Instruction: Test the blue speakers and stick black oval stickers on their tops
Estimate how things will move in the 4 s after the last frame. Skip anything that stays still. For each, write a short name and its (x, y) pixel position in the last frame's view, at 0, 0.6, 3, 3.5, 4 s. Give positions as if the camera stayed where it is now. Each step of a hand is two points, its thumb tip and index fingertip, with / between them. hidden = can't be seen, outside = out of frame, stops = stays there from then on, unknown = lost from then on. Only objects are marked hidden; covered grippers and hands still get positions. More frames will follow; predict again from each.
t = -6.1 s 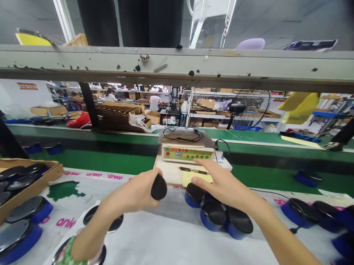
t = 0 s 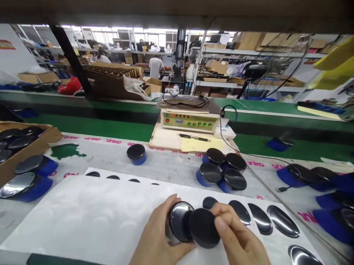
blue speaker with black top: (137, 154) (137, 154) (200, 225) stops
blue speaker with black top: (180, 222) (178, 222) (132, 126) stops
black oval sticker: (204, 227) (178, 218) (131, 124) stops
black oval sticker: hidden (247, 250) hidden hidden (226, 228)
left hand: (185, 242)/(178, 201) (191, 245)/(180, 201) (202, 245)/(204, 204) (205, 251)/(204, 203) (210, 252)/(196, 191)
right hand: (211, 216)/(209, 229) (195, 213)/(196, 226) unknown

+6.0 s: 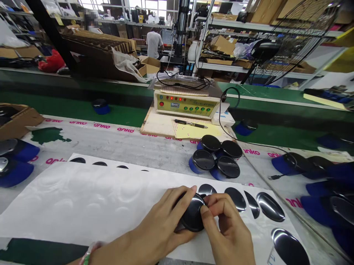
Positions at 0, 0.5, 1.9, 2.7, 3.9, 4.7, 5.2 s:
blue speaker with black top: (191, 212) (173, 179) (90, 98) stops
blue speaker with black top: (201, 162) (201, 162) (177, 144) (176, 144) (210, 165) (208, 163) (208, 163)
blue speaker with black top: (226, 169) (226, 169) (217, 166) (147, 159) (131, 151) stops
blue speaker with black top: (231, 150) (231, 150) (231, 150) (232, 151) hidden (158, 184) (159, 182)
black oval sticker: (192, 211) (172, 176) (90, 95) stops
black oval sticker: (207, 191) (207, 191) (207, 191) (207, 191) (207, 191) (205, 200) (234, 212)
left hand: (192, 227)/(199, 187) (169, 177)/(172, 160) (181, 159)/(191, 132) (153, 168)/(150, 144) (210, 176)/(227, 152) (162, 192)/(166, 169) (164, 190)/(167, 167)
right hand: (206, 203)/(210, 220) (243, 208)/(236, 202) (217, 174)/(213, 154) (228, 158)/(231, 140) unknown

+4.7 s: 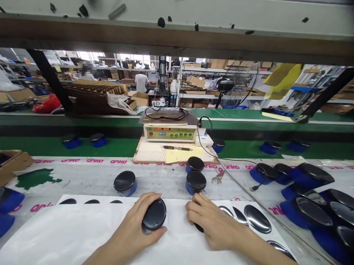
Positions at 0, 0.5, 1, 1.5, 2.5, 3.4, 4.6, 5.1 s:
blue speaker with black top: (125, 183) (125, 183) (125, 183) (125, 183) (125, 183) (126, 184) (190, 243) (193, 245)
blue speaker with black top: (153, 215) (154, 211) (174, 235) (175, 232) (175, 230) (114, 148) stops
black oval sticker: (199, 224) (220, 227) (190, 231) (171, 226) (166, 220) (114, 146) stops
black oval sticker: (226, 212) (226, 212) (226, 212) (226, 212) (226, 212) (228, 231) hidden (194, 240)
left hand: (157, 224)/(159, 197) (159, 220)/(160, 194) outside/(180, 214) (183, 264)/(181, 214) (188, 264)/(189, 217) (133, 177)/(129, 161) outside/(189, 205) outside/(190, 206)
right hand: (202, 228)/(195, 227) (234, 237)/(228, 244) (205, 225)/(207, 240) (194, 222)/(198, 239) (197, 225)/(200, 237) (241, 237)/(218, 229) unknown

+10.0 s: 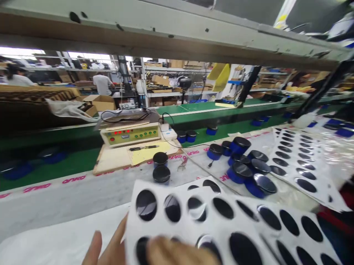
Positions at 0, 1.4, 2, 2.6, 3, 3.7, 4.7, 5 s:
blue speaker with black top: (211, 130) (207, 131) (218, 170) (211, 158) (211, 158) (216, 155) (211, 157) hidden
blue speaker with black top: hidden hidden (206, 130) (206, 130) (202, 130) (245, 144) (244, 142) hidden
black USB test cable: (203, 145) (203, 145) (197, 139) (191, 168) (189, 170) stops

